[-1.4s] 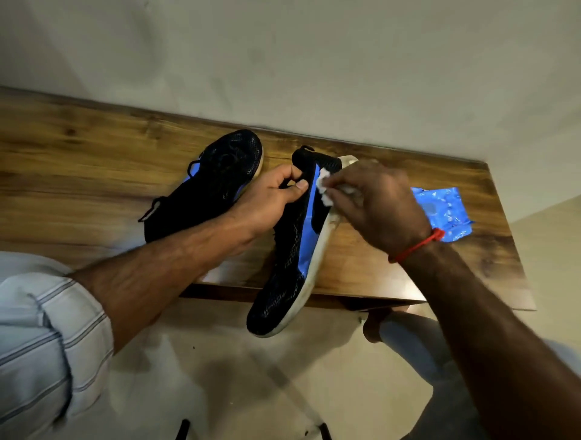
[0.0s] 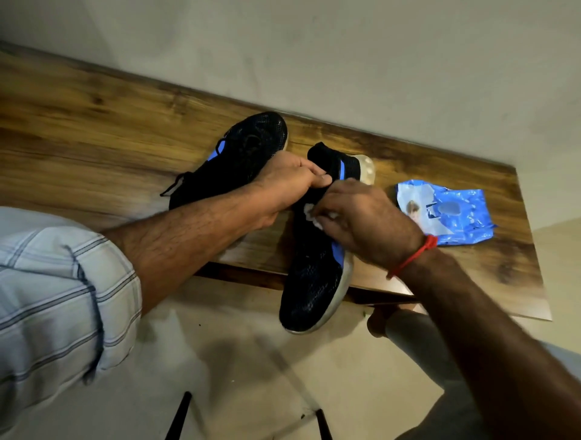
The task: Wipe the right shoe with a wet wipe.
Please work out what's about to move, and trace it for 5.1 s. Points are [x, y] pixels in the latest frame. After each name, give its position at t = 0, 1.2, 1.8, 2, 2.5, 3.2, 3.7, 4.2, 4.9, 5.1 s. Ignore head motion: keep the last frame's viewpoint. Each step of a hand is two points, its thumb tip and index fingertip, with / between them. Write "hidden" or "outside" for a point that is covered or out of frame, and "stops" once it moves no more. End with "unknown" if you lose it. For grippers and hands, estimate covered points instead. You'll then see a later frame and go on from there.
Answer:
black sneaker with blue stripe: [320, 241] [322, 239] [324, 239] [322, 238] [322, 235] [322, 237] [317, 239] [314, 235] [317, 234] [305, 217]
crumpled white wet wipe: [313, 215] [326, 210] [335, 211] [323, 223] [317, 242] [326, 189] [313, 216] [348, 184] [352, 185] [338, 193]
left hand: [330, 183]/[331, 180] [324, 177]/[327, 173] [330, 179]/[331, 181] [327, 179]/[329, 180] [326, 178]/[329, 178] [321, 177]/[328, 176] [324, 182]/[334, 180] [316, 174]/[326, 175] [336, 174]/[322, 194] [327, 159]/[312, 174]
right hand: [322, 218]/[320, 217] [326, 212]/[327, 195] [332, 205]/[328, 200] [323, 220]/[319, 216] [317, 237]/[315, 234] [326, 186]/[328, 185] [314, 214]/[315, 211] [351, 174]/[349, 170] [355, 179]/[354, 173] [338, 186]/[336, 185]

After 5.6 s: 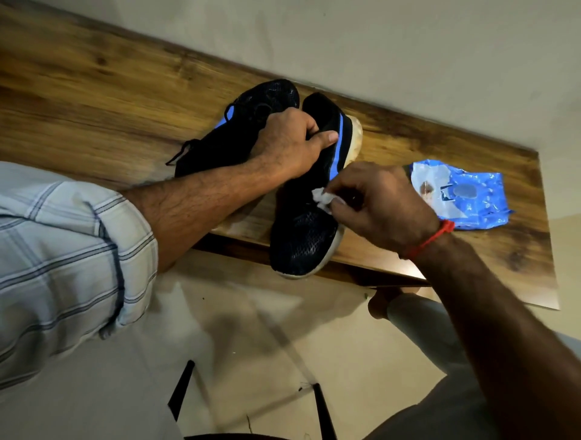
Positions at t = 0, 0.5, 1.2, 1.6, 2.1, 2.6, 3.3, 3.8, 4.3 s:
black sneaker with blue stripe: [313, 185] [324, 190] [327, 183] [328, 188] [326, 185] [330, 173] stops
crumpled white wet wipe: [324, 199] [342, 208] [337, 220] [295, 243] [318, 233] [338, 211] [315, 239] [355, 208] [313, 250]
left hand: [334, 130]/[317, 146] [355, 161]/[337, 151] [344, 169]/[336, 149] [341, 178]/[336, 160] [338, 175]/[331, 160] [333, 150]/[328, 142] [332, 155]/[328, 147] stops
right hand: [333, 200]/[329, 195] [345, 204]/[343, 200] [338, 224]/[343, 225] [302, 246]/[302, 246] [323, 232]/[323, 231] [339, 212]/[339, 210] [322, 232]/[322, 236] [362, 202]/[358, 199] [324, 254]/[316, 250]

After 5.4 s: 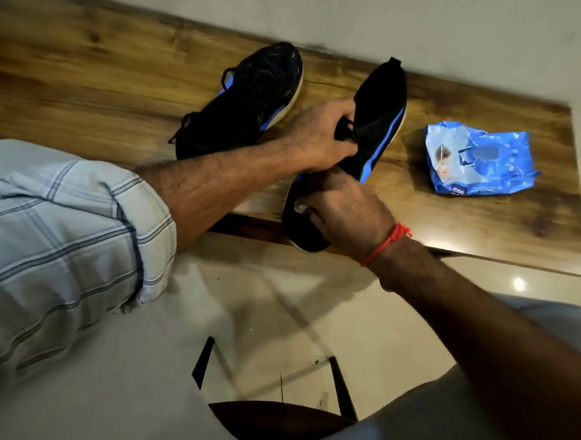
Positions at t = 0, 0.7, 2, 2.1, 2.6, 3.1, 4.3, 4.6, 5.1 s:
crumpled white wet wipe: [300, 208] [382, 185] [313, 238] [310, 223] [331, 197] [308, 224] [297, 219] [301, 244] [317, 251]
left hand: [350, 141]/[350, 128] [352, 164]/[357, 85] [327, 184]/[359, 103] [322, 176]/[361, 101] [315, 170]/[353, 105] [313, 167]/[339, 121] [319, 166]/[354, 122] [319, 168]/[343, 131] [323, 169]/[350, 129]
right hand: [312, 206]/[310, 206] [382, 181]/[379, 176] [318, 231]/[312, 232] [314, 217]/[311, 214] [340, 189]/[326, 188] [319, 220]/[310, 217] [302, 220]/[299, 221] [311, 235]/[302, 236] [324, 241]/[315, 242]

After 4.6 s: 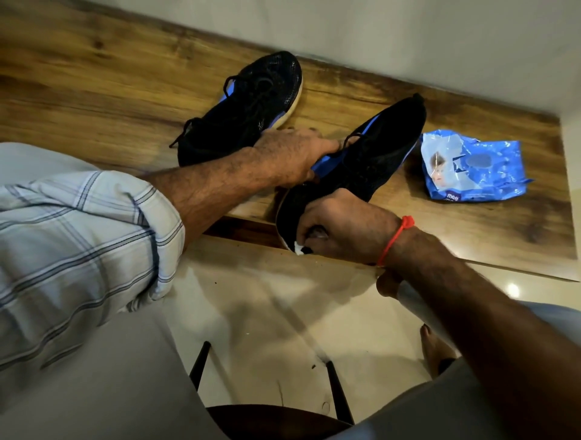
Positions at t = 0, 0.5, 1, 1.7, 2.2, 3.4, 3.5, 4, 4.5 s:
crumpled white wet wipe: [300, 248] [316, 255] [278, 221] [276, 236] [296, 197] [320, 254] [328, 214] [278, 236] [318, 201]
left hand: [317, 174]/[341, 138] [321, 175]/[348, 136] [315, 178]/[318, 158] [318, 177]/[322, 154] stops
right hand: [309, 239]/[301, 240] [322, 245]/[314, 246] [291, 222]/[287, 219] [295, 235]/[289, 233] [311, 199]/[307, 196] [325, 243]/[317, 243] [338, 212]/[332, 208] [291, 236]/[281, 234] [329, 194]/[324, 190]

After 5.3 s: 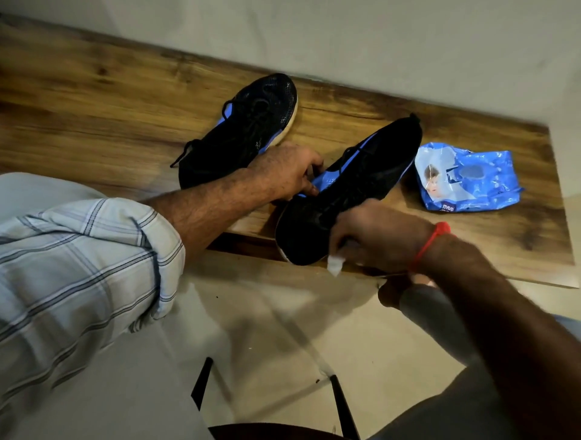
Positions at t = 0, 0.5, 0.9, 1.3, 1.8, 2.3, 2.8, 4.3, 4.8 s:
black sneaker with blue stripe: [350, 186] [355, 189] [335, 176] [334, 161] [339, 162] [342, 167] [341, 165] [338, 164] [336, 183]
crumpled white wet wipe: [335, 264] [375, 216] [374, 179] [311, 200] [300, 209] [269, 229] [292, 213] [316, 199] [371, 151]
left hand: [318, 189]/[322, 170] [363, 202]/[375, 147] [345, 157]/[341, 123] [333, 143]/[333, 122] [333, 153]/[335, 127] [336, 156]/[335, 128] [338, 156]/[336, 128] [337, 152]/[338, 125] [345, 162]/[349, 133]
right hand: [338, 250]/[328, 253] [382, 207]/[379, 203] [377, 171]/[375, 164] [321, 195]/[315, 191] [315, 204]/[309, 199] [286, 230]/[279, 225] [309, 211]/[303, 210] [332, 198]/[325, 191] [382, 154]/[378, 149]

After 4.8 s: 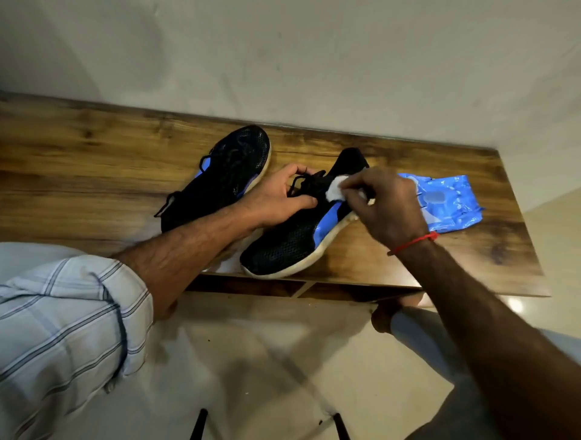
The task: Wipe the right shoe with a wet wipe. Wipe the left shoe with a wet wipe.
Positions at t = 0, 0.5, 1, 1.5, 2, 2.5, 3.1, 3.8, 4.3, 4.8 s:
black sneaker with blue stripe: [310, 220] [315, 219] [315, 227] [324, 232] [325, 208] [327, 209] [338, 206] [321, 185] [323, 193] [315, 196]
crumpled white wet wipe: [337, 189] [375, 175] [325, 226] [373, 179] [354, 182] [359, 185] [376, 167] [298, 227] [341, 208] [326, 204]
left hand: [315, 200]/[317, 174] [317, 199]/[318, 177] [324, 201]/[318, 185] [336, 187]/[315, 191] [319, 190]/[322, 179] [320, 197]/[319, 182] [320, 195]/[317, 180] [299, 165]/[305, 167] [321, 189]/[334, 187] [231, 155]/[221, 155]
right hand: [347, 191]/[343, 187] [382, 179]/[379, 176] [333, 221]/[327, 215] [375, 173]/[374, 159] [365, 177]/[362, 174] [368, 187]/[364, 182] [384, 160]/[384, 155] [304, 227]/[302, 221] [340, 200]/[340, 196] [332, 193]/[324, 193]

